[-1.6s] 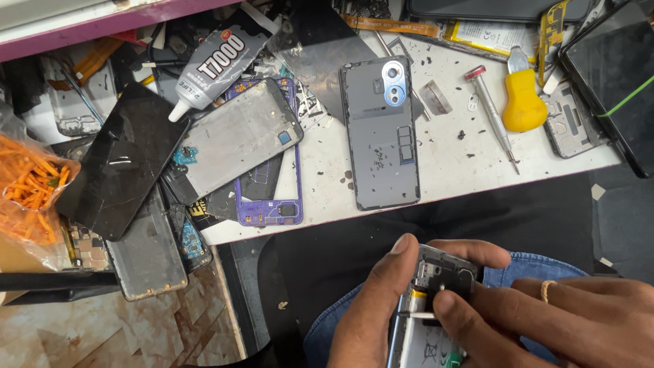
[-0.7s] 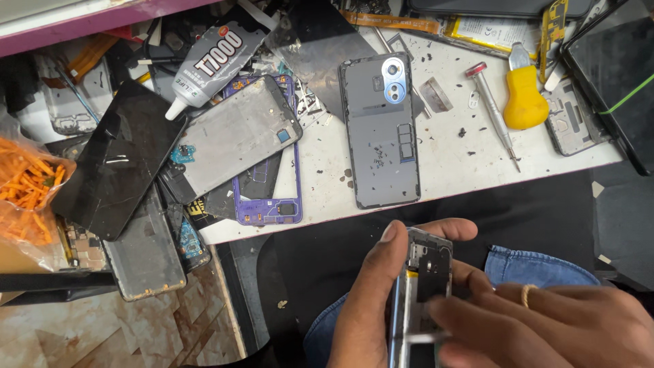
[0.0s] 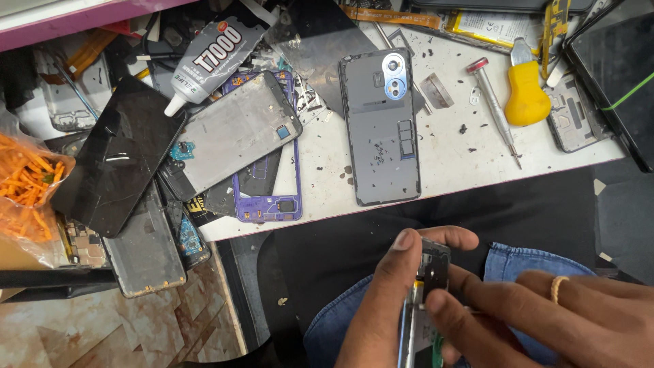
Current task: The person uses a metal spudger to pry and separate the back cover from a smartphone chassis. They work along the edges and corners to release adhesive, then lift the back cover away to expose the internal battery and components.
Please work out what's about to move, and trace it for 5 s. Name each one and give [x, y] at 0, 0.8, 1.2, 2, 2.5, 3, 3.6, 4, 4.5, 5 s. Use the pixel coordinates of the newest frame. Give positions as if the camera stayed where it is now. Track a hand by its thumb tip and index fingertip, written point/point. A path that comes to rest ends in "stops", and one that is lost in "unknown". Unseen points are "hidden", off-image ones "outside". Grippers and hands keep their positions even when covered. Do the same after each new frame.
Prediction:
opened smartphone chassis with exposed battery: [423, 319] [428, 325] [424, 323] [422, 323] [422, 323] [424, 325] [418, 318] [417, 312] [421, 310] [432, 300]
metal tweezers: [470, 312] hidden hidden hidden [492, 302] [487, 296] [489, 302] [436, 317] [520, 273] [510, 283]
left hand: [395, 227]/[461, 243] [404, 227]/[471, 249] [392, 225]/[469, 243] [394, 229]/[467, 248] [393, 232]/[468, 252] [389, 226]/[469, 244] [380, 225]/[460, 240] [382, 218]/[467, 235] [379, 219]/[482, 232] [399, 230]/[499, 247]
right hand: [467, 351]/[438, 306] [451, 349]/[430, 309] [468, 354]/[441, 305] [463, 344]/[445, 298] [454, 352]/[436, 299] [460, 341]/[443, 293] [461, 335]/[433, 286] [464, 343]/[440, 298] [529, 277]/[534, 261] [553, 255]/[544, 250]

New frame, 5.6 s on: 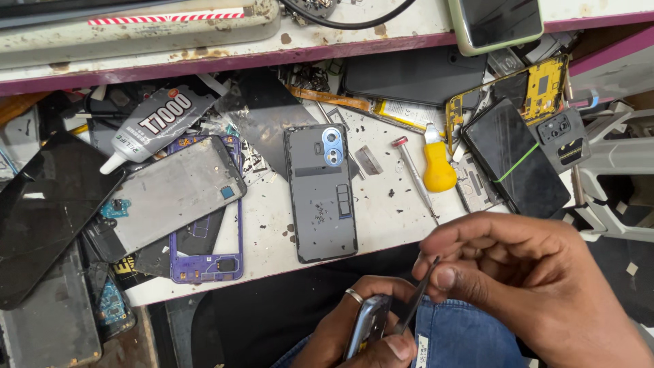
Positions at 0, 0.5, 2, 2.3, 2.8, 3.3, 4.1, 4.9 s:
opened smartphone chassis with exposed battery: [368, 332] [343, 307] [319, 311] [321, 309] [329, 303] [353, 307] [359, 304] [369, 305]
metal tweezers: [419, 294] [434, 238] [311, 280] [312, 278] [316, 283] [330, 284] [340, 287] [343, 286]
small razor blade: [368, 162] [368, 162] [368, 162] [372, 160] [423, 218] [374, 256] [368, 251] [375, 245]
left hand: [407, 337]/[410, 297] [360, 321]/[382, 264] [342, 264]/[339, 243] [341, 266]/[339, 244] [347, 258]/[343, 238] [345, 252]/[348, 247] [354, 261]/[345, 241] [358, 262]/[350, 241]
right hand: [444, 271]/[434, 249] [507, 185]/[484, 185] [384, 173]/[365, 141] [378, 168]/[378, 146] [435, 239]/[429, 213] [388, 266]/[392, 258] [378, 266]/[382, 245] [385, 257]/[386, 237]

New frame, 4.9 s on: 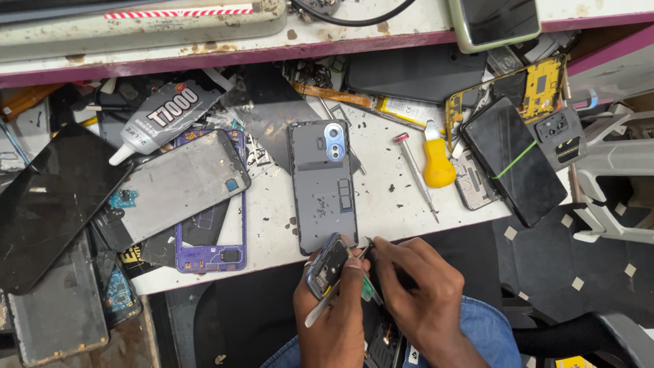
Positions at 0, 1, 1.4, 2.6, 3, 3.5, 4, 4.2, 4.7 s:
opened smartphone chassis with exposed battery: [362, 305] [367, 307] [364, 304] [346, 296] [345, 303] [340, 306] [344, 317] [332, 317] [329, 318]
metal tweezers: [337, 286] [359, 280] [351, 279] [334, 266] [334, 272] [330, 271] [342, 269] [504, 260] [382, 306]
small razor blade: [370, 243] hidden hidden hidden hidden [384, 148] [373, 155] stops
left hand: [352, 262]/[344, 242] [371, 267]/[388, 240] [366, 266]/[390, 236] [348, 248]/[360, 225] [352, 249]/[368, 232] [347, 255]/[368, 236] [344, 258]/[380, 242] [307, 242]/[355, 226] [288, 228]/[360, 234]
right hand: [379, 258]/[380, 237] [436, 271]/[430, 262] [431, 274]/[435, 261] [468, 223]/[438, 248] [441, 210]/[437, 178] [416, 186]/[403, 162] [403, 267]/[395, 252] [544, 183]/[504, 199] [388, 309]/[368, 272]

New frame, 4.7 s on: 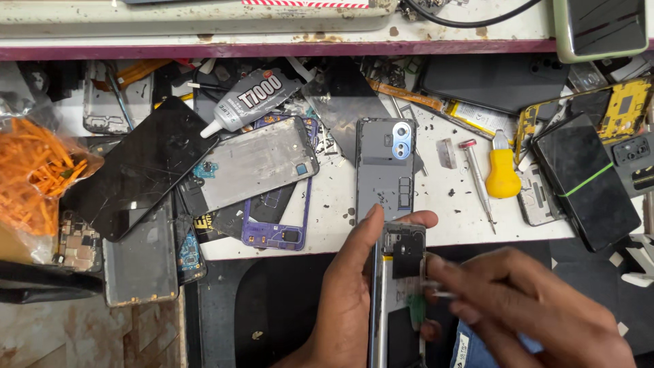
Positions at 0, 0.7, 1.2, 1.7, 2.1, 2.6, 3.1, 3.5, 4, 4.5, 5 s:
opened smartphone chassis with exposed battery: [399, 298] [394, 310] [399, 315] [397, 315] [405, 315] [403, 317] [410, 318] [408, 319] [401, 312] [402, 319] [399, 318]
metal tweezers: [450, 295] [437, 288] [403, 296] [440, 298] [412, 300] [442, 294] [441, 314] [437, 332] [414, 294] [406, 309] [406, 310]
left hand: [369, 210]/[432, 225] [358, 218]/[421, 236] [366, 227]/[427, 248] [369, 225]/[418, 249] [380, 224]/[435, 252] [371, 225]/[427, 250] [384, 232]/[436, 258] [387, 227]/[436, 255] [381, 222]/[434, 252] [376, 226]/[429, 257] [375, 225]/[424, 253]
right hand: [456, 300]/[437, 262] [413, 321]/[395, 276] [412, 308]/[408, 287] [431, 330]/[403, 290] [431, 304]/[416, 281] [413, 316]/[403, 285] [438, 338]/[428, 304] [442, 352]/[437, 325] [445, 308]/[428, 286] [444, 332]/[419, 299] [454, 348]/[423, 302]

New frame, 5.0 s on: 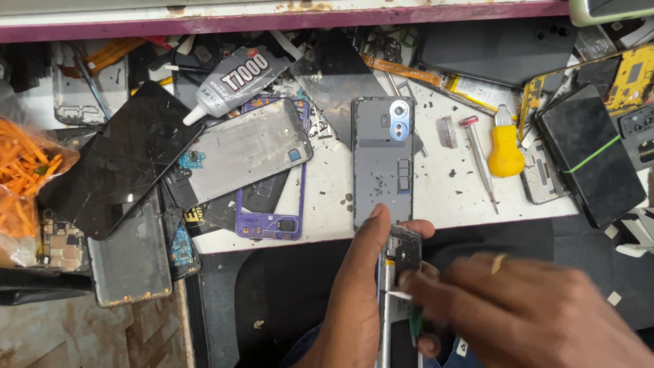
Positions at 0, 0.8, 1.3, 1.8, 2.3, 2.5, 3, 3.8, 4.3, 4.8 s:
opened smartphone chassis with exposed battery: [400, 305] [406, 306] [404, 305] [406, 306] [411, 313] [409, 308] [412, 310] [398, 306] [396, 301] [391, 300]
metal tweezers: [407, 295] [420, 300] [416, 325] [452, 301] [401, 324] [414, 303] [409, 324] [405, 339] [403, 349] [398, 350]
left hand: [374, 209]/[426, 236] [382, 214]/[436, 242] [376, 213]/[431, 240] [374, 210]/[441, 238] [380, 215]/[451, 246] [372, 213]/[447, 238] [387, 214]/[444, 238] [375, 210]/[429, 237] [380, 204]/[423, 224] [370, 207]/[414, 225]
right hand: [457, 333]/[425, 288] [442, 322]/[434, 296] [449, 329]/[431, 303] [434, 334]/[416, 287] [434, 350]/[416, 308] [448, 328]/[426, 279] [448, 340]/[426, 305] [442, 354]/[418, 322] [433, 362]/[426, 338] [425, 361]/[420, 339]

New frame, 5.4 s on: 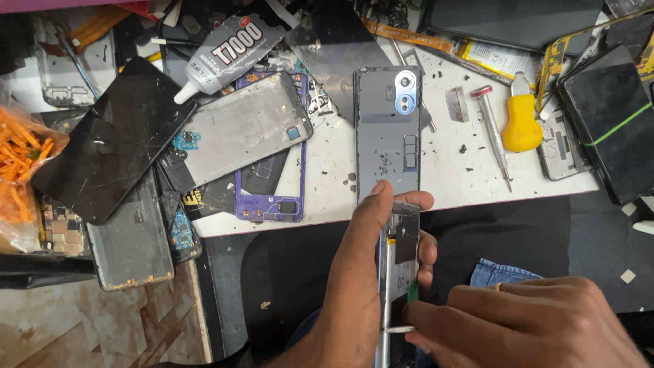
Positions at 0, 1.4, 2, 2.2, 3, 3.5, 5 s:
opened smartphone chassis with exposed battery: [400, 286] [393, 280] [387, 280] [390, 282] [388, 279] [393, 286] [398, 281]
metal tweezers: [409, 329] [447, 315] [434, 309] [450, 307] [439, 304] [441, 304] [448, 309]
left hand: [378, 187]/[429, 210] [367, 179]/[408, 199] [363, 178]/[406, 196] [364, 179]/[409, 196] [359, 177]/[410, 195] [366, 180]/[416, 200] [368, 176]/[428, 197]
right hand: [436, 348]/[435, 324] [442, 332]/[436, 309] [441, 327]/[428, 306] [447, 325]/[442, 295] [444, 325]/[430, 300] [443, 314]/[425, 285] [450, 330]/[432, 297]

